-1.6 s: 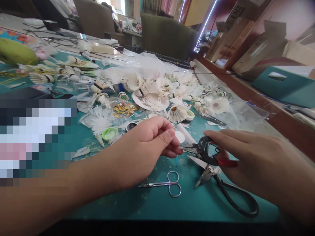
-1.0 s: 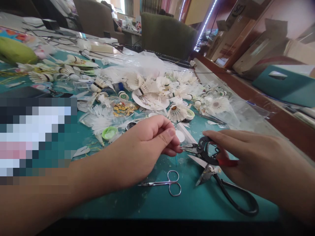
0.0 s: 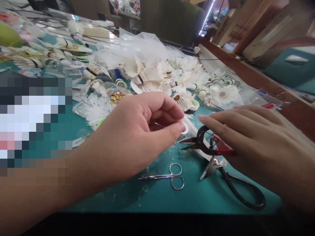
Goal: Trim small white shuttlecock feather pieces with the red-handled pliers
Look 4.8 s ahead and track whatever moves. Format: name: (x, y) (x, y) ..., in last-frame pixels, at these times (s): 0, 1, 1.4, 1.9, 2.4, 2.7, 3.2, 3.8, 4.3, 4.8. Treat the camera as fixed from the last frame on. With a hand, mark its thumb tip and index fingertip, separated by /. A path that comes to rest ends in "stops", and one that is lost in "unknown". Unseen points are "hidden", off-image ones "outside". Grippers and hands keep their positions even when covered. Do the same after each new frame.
red-handled pliers: (205, 142) (206, 136) (206, 135) (209, 129) (206, 129) (205, 129) (208, 129) (205, 132) (208, 136) (207, 137)
right hand: (217, 136)/(198, 123) (225, 130)/(201, 116) (228, 128)/(203, 116) (231, 124)/(211, 107) (227, 125)/(208, 109) (225, 125)/(206, 109) (229, 127)/(209, 108) (224, 129)/(205, 112) (226, 132)/(211, 119) (227, 132)/(210, 122)

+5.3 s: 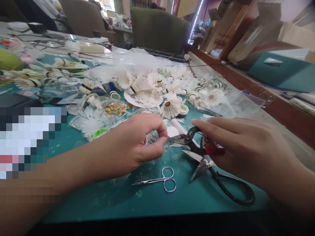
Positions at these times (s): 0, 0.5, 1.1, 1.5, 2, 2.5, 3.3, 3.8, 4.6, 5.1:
red-handled pliers: (193, 140) (193, 138) (197, 134) (203, 126) (200, 128) (203, 127) (195, 135) (193, 136) (192, 138) (192, 139)
left hand: (162, 139)/(160, 145) (163, 138)/(159, 146) (161, 140)/(161, 151) (170, 172)/(161, 181) (170, 163)/(166, 174) (170, 146)/(167, 158) (168, 133)/(177, 117) (167, 138)/(176, 118) (162, 139)/(173, 119) (168, 141)/(171, 125)
right hand: (208, 135)/(194, 127) (209, 135)/(194, 126) (211, 133)/(197, 120) (218, 130)/(201, 114) (213, 131)/(198, 115) (220, 131)/(201, 115) (206, 135)/(192, 120) (199, 137)/(190, 122) stops

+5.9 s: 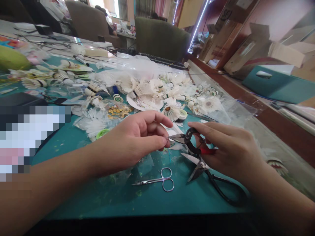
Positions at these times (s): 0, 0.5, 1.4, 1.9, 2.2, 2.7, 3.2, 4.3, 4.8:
left hand: (169, 141)/(173, 129) (168, 139)/(171, 130) (168, 141)/(171, 129) (167, 140)/(171, 129) (168, 142)/(171, 129) (166, 140)/(171, 132) (164, 137)/(168, 136) (172, 146)/(165, 149) (172, 143)/(165, 148)
right hand: (196, 140)/(189, 127) (198, 141)/(187, 129) (200, 140)/(187, 129) (198, 142)/(186, 130) (201, 142)/(187, 129) (203, 141)/(188, 129) (199, 140)/(188, 128) stops

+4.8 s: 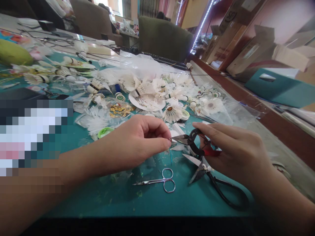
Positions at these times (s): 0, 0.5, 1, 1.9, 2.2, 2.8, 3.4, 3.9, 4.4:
left hand: (175, 144)/(168, 148) (174, 143)/(167, 148) (177, 153)/(170, 149) (168, 141)/(166, 150) (171, 134)/(169, 142) (175, 134)/(178, 136) (173, 133)/(177, 137) (171, 134)/(175, 138) (174, 136)/(170, 144)
right hand: (200, 141)/(194, 127) (197, 142)/(194, 128) (201, 141)/(194, 128) (202, 141)/(192, 128) (201, 139)/(192, 122) (200, 142)/(194, 123) (199, 144)/(192, 126) (201, 143)/(192, 127) (204, 148)/(191, 127)

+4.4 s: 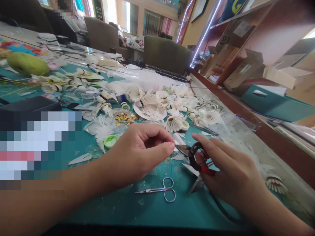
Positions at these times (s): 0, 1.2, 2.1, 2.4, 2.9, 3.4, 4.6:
left hand: (177, 146)/(173, 154) (175, 147)/(171, 150) (186, 142)/(178, 140) (191, 143)/(178, 143) (194, 144)/(180, 143) (194, 147)/(179, 145) (188, 147)/(186, 150)

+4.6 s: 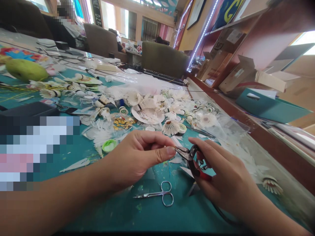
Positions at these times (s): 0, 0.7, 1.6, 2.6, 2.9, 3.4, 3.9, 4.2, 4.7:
red-handled pliers: (193, 161) (193, 161) (195, 161) (193, 161) (198, 159) (204, 154) (203, 153) (203, 149) (201, 147)
left hand: (183, 151)/(181, 153) (187, 160)/(179, 155) (184, 155)/(177, 157) (175, 153)/(171, 155) (171, 154)/(166, 157) (169, 203)/(166, 220) (168, 190)/(164, 207) (171, 183)/(166, 198) (171, 160)/(161, 166)
right hand: (197, 159)/(188, 142) (197, 158)/(188, 144) (197, 159)/(188, 141) (197, 160)/(187, 146) (202, 159)/(190, 144) (202, 154)/(195, 136) (202, 155)/(193, 138) (205, 154)/(195, 135) (203, 153)/(194, 136)

